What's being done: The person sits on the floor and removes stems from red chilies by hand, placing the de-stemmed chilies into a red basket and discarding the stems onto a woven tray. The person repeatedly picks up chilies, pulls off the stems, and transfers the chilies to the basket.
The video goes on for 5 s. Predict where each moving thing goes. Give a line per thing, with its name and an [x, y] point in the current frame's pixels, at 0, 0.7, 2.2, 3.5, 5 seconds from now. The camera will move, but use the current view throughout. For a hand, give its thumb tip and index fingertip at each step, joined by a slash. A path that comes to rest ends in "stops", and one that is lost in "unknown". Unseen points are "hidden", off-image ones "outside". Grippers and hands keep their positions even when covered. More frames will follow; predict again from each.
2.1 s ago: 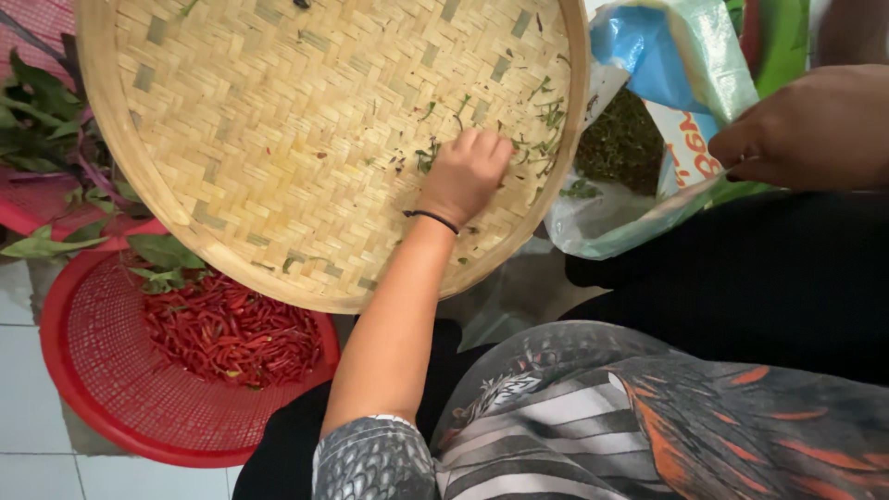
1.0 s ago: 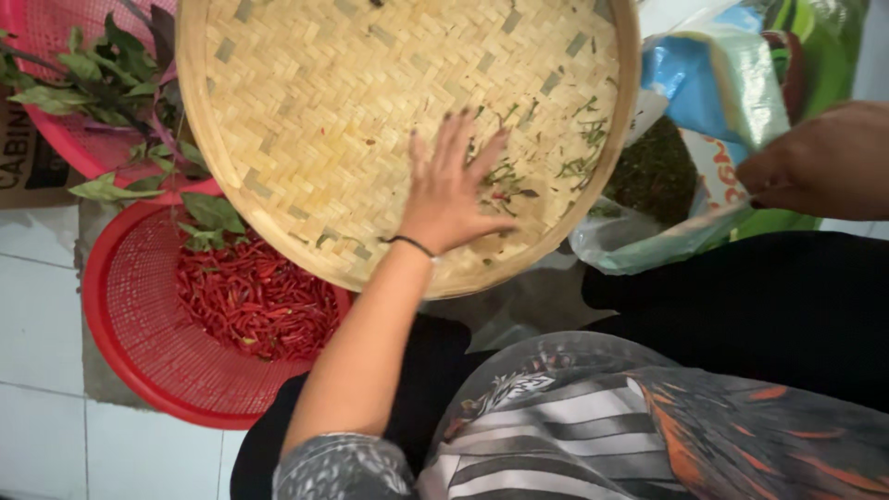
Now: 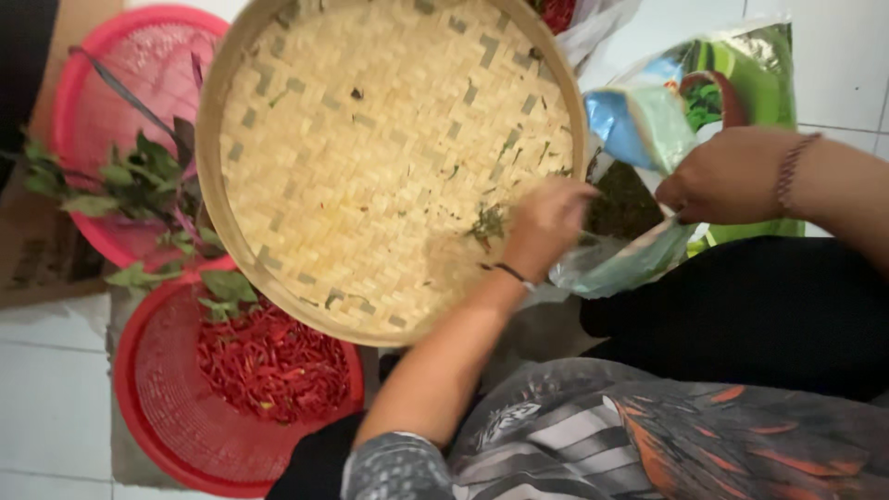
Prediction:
green and blue plastic bag: [632, 187] [593, 148] stops
handful of red chilies with stems: hidden outside outside outside [387, 219]
left hand: [583, 207]/[591, 196] [364, 264]/[362, 246] [362, 257]/[360, 243] [374, 245]/[370, 228] [372, 279]/[336, 252]
right hand: [681, 222]/[691, 214] outside outside outside [473, 148]/[472, 141]

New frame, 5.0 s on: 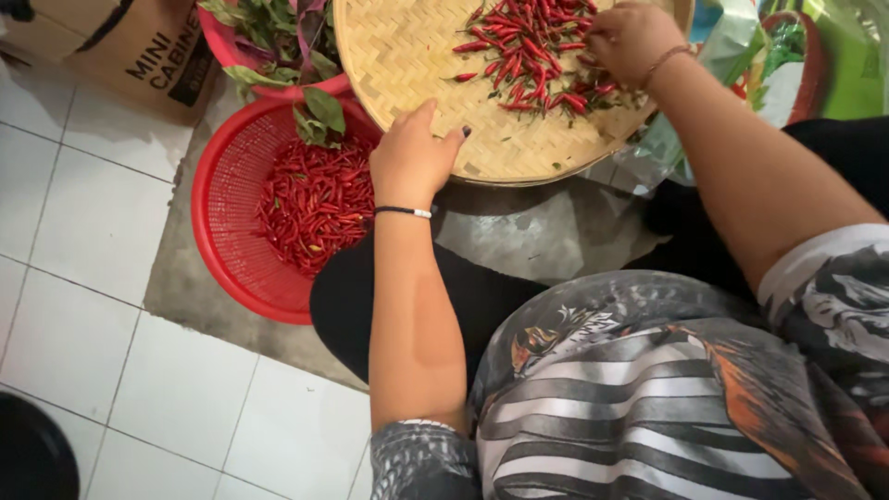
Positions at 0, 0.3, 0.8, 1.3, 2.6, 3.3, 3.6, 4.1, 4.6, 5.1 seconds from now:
small red chili: hidden [508, 105] [495, 125] [465, 145] hidden hidden hidden hidden hidden hidden
small red chili: hidden [508, 134] [508, 134] [496, 136] [464, 153] hidden hidden hidden hidden hidden
small red chili: hidden hidden hidden hidden [517, 113] [517, 110] [505, 113] [456, 139] hidden hidden
small red chili: hidden hidden hidden hidden hidden hidden hidden [511, 104] [488, 127] [472, 152]
left hand: [468, 130]/[434, 99] [479, 129]/[457, 103] [507, 131]/[504, 119] [486, 141]/[481, 132] [466, 128]/[473, 122] [468, 123]/[474, 124] [478, 128]/[479, 125] [449, 121]/[457, 128] [495, 138]/[490, 133] [468, 137]/[474, 134]
right hand: [586, 48]/[584, 45] [535, 105]/[522, 101] [508, 119]/[509, 115] [523, 134]/[521, 127] [529, 103]/[522, 98] [535, 97]/[528, 92] [520, 111]/[518, 103] [517, 111]/[511, 99] [502, 114]/[502, 118] [518, 86]/[510, 86]

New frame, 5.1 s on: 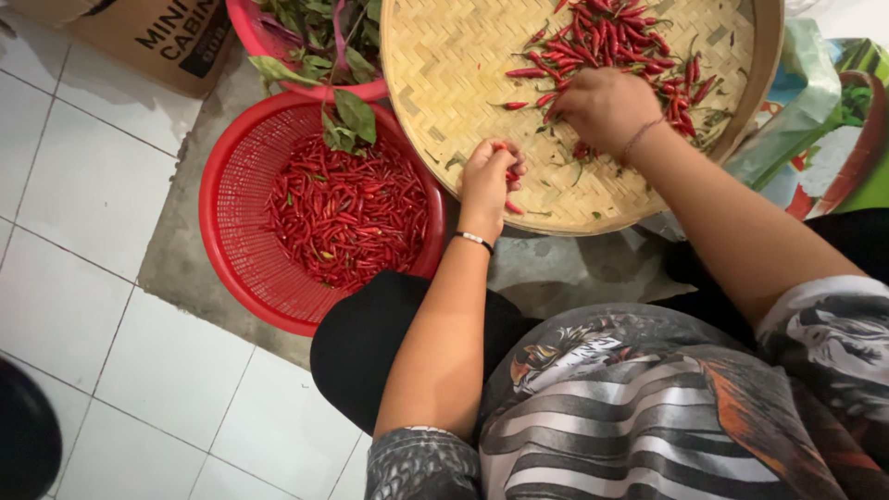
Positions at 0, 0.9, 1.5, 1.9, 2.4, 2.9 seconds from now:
bunch of stemless red chilies: [513, 178] [476, 136] [469, 166] [339, 169] hidden hidden
curved red chili: [513, 207] [512, 191] [479, 161] hidden hidden hidden
small red chili: [514, 106] [514, 106] [514, 106] [506, 92] [497, 134] hidden
left hand: [510, 152]/[515, 150] [480, 143]/[481, 136] [476, 160]/[468, 145] [360, 157]/[329, 159] [503, 141]/[504, 126] [490, 144]/[493, 135]
right hand: [567, 109]/[559, 108] [541, 141]/[529, 137] [493, 161]/[491, 150] [509, 92]/[512, 85] [498, 125]/[500, 119] [557, 97]/[549, 91]

